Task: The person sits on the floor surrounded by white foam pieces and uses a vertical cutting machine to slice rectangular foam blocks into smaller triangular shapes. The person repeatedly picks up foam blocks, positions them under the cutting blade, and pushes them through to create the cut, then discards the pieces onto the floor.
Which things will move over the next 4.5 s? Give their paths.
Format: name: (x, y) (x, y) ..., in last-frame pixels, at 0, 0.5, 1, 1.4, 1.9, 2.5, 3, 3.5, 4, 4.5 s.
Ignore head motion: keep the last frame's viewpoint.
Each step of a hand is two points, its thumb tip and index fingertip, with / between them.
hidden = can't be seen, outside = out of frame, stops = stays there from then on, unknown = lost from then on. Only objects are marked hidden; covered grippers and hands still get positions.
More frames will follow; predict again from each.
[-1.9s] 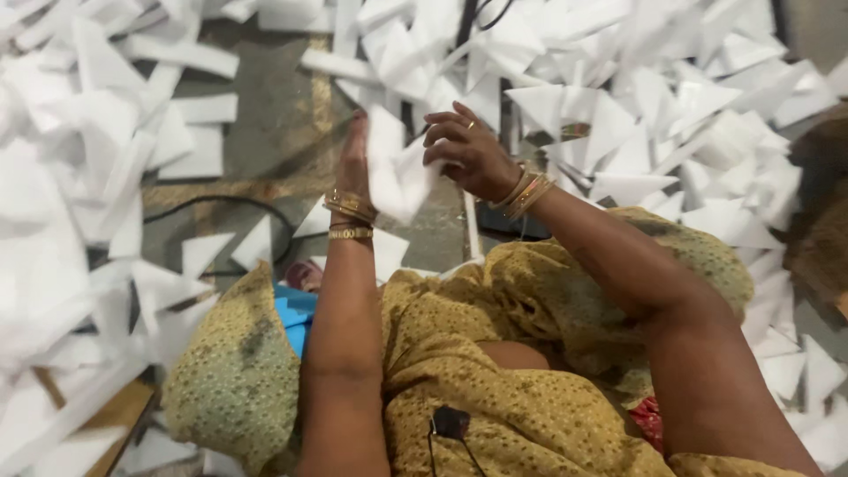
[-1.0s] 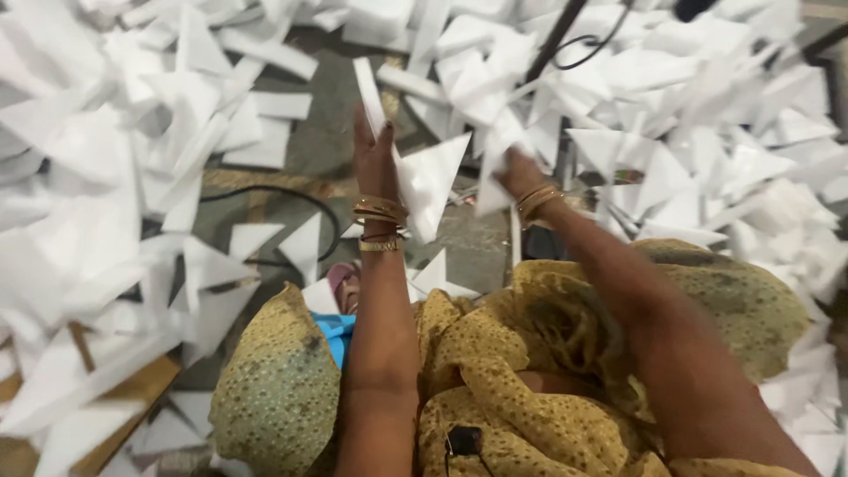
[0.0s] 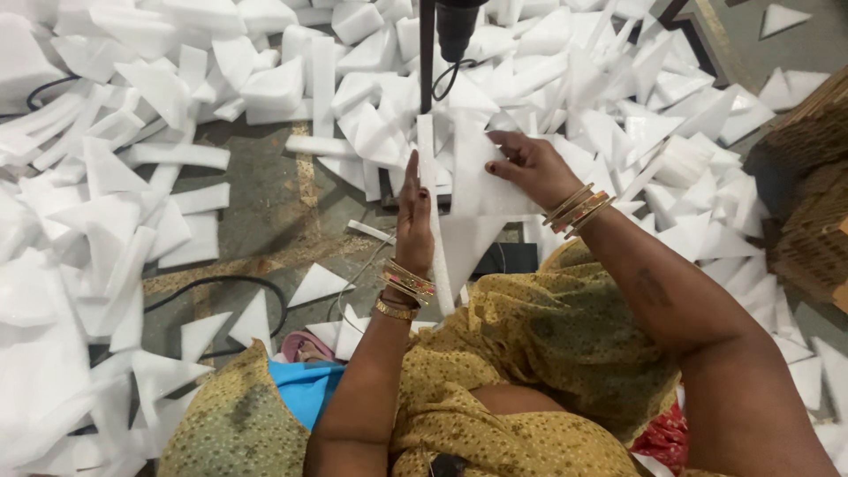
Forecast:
white foam strip with attached triangle: (444, 232) (458, 234) (464, 207) (458, 176) (454, 237) (51, 291) hidden hidden hidden hidden
white foam triangle: (488, 175) (482, 183) (490, 137) (488, 110) (471, 170) outside hidden hidden hidden hidden
long white foam strip: (196, 200) (196, 200) (196, 200) (196, 200) (196, 200) (196, 200) (196, 200) (218, 202) (258, 222) (264, 201)
white foam triangle: (318, 285) (318, 285) (318, 285) (318, 285) (318, 285) (318, 285) (318, 285) (360, 284) (399, 283) (415, 234)
flat white foam square: (192, 240) (192, 240) (192, 240) (192, 240) (192, 240) (192, 240) (189, 245) (186, 250) (216, 247) (216, 247)
left hand: (425, 190)/(412, 153) (435, 189)/(430, 154) (438, 137)/(440, 110) (437, 104)/(438, 70) (431, 174)/(427, 141) outside (200, 211)/(144, 204) (265, 217)/(252, 202) (334, 255)/(322, 247) (297, 224)/(266, 251)
right hand: (487, 168)/(486, 140) (482, 176)/(474, 142) (495, 125)/(488, 102) (494, 89)/(486, 56) (473, 157)/(467, 123) (439, 227)/(430, 219) (451, 258)/(445, 249) (318, 312)/(295, 290) (402, 287)/(391, 271) (422, 223)/(435, 211)

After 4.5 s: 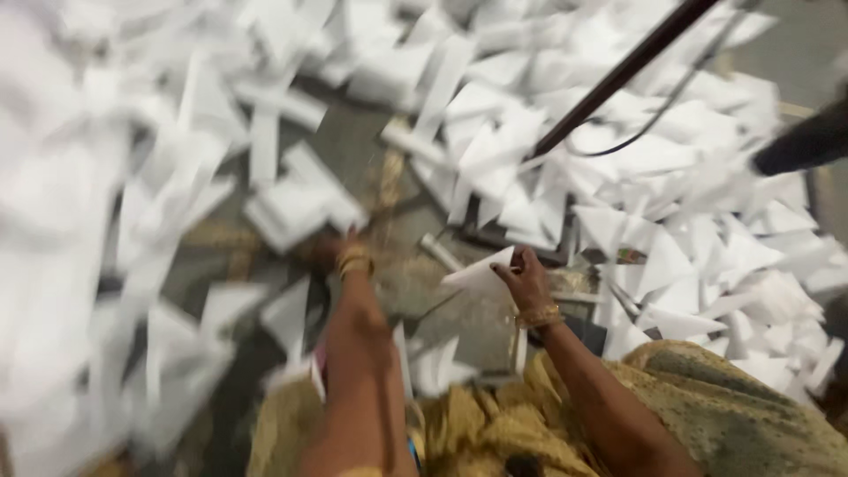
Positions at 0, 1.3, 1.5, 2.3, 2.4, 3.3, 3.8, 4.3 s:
long white foam strip: (325, 186) (560, 317) (560, 327) (530, 312) (533, 321) (571, 236) (556, 279) (540, 224)
white foam triangle: (480, 274) (552, 268) (559, 280) (593, 282) (589, 282) (646, 205) (632, 241) (574, 240)
left hand: (352, 221)/(310, 237) (512, 232)/(515, 221) (531, 241)/(534, 226) (550, 241)/(545, 212) (554, 243)/(551, 213) (589, 140)/(605, 138) (576, 193)/(580, 169) (529, 203)/(528, 176)
right hand: (494, 268)/(510, 259) (608, 292)/(607, 258) (595, 304)/(590, 268) (611, 297)/(609, 243) (610, 299)/(606, 246) (676, 210)/(665, 168) (655, 246)/(682, 250) (610, 268)/(616, 237)

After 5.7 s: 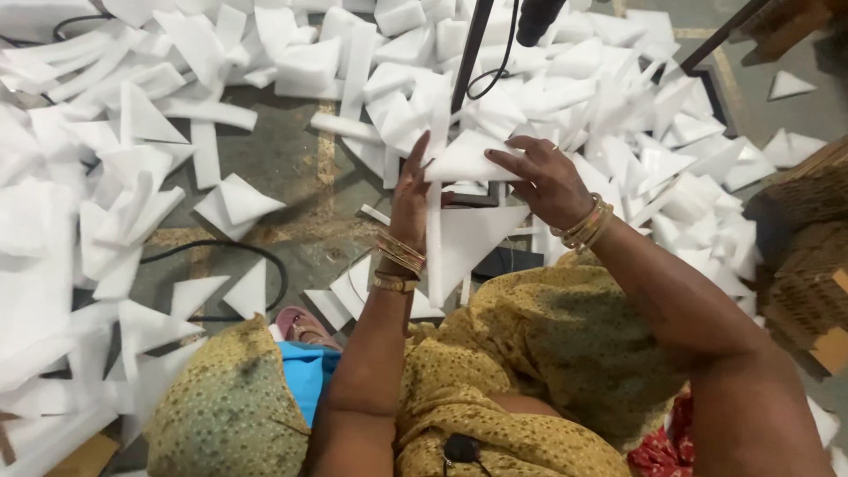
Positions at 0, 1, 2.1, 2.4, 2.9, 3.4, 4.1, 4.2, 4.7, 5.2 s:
long white foam strip: (435, 212) (464, 214) (463, 226) (471, 192) (486, 177) (469, 225) hidden hidden hidden hidden
white foam triangle: (474, 236) (495, 242) (495, 260) (504, 231) (517, 221) (500, 252) hidden hidden hidden hidden
white foam triangle: (470, 159) (511, 177) (499, 193) (514, 160) (529, 153) (500, 190) hidden hidden hidden hidden
left hand: (431, 167)/(420, 136) (480, 197)/(448, 145) (458, 182)/(456, 157) (467, 139)/(474, 122) (481, 126)/(488, 105) (465, 185)/(458, 159) (50, 252)/(45, 222) (40, 228)/(39, 201) (72, 242)/(60, 239) (154, 422)/(164, 418)
right hand: (511, 181)/(490, 150) (511, 168)/(516, 151) (508, 184)/(501, 155) (523, 145)/(517, 120) (543, 135)/(535, 103) (501, 179)/(490, 147) (527, 317)/(497, 285) (535, 315)/(509, 282) (522, 258)/(511, 232) (400, 226)/(392, 216)

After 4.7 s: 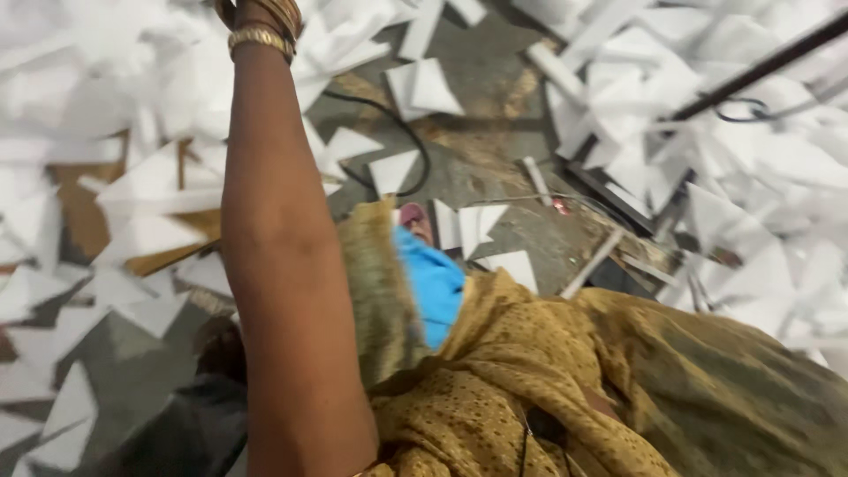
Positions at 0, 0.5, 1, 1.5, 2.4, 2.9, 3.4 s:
small white foam triangle: hidden (385, 235) (395, 221) (346, 177) hidden hidden hidden
white foam strip with two triangles: hidden hidden hidden hidden outside (385, 30) (404, 31)
flat white foam strip: (423, 27) (423, 27) (423, 27) (423, 27) (423, 27) (423, 27) (351, 70)
left hand: (281, 28)/(274, 18) (251, 218)/(258, 220) (421, 240)/(388, 214) (364, 198)/(345, 180) (357, 93)/(338, 73) (348, 95)/(318, 84) (422, 121)/(393, 87)
right hand: (651, 297)/(653, 266) (551, 192)/(545, 178) (479, 242)/(471, 228) (511, 191)/(509, 171) outside (448, 21)/outside (458, 67)/(452, 45)

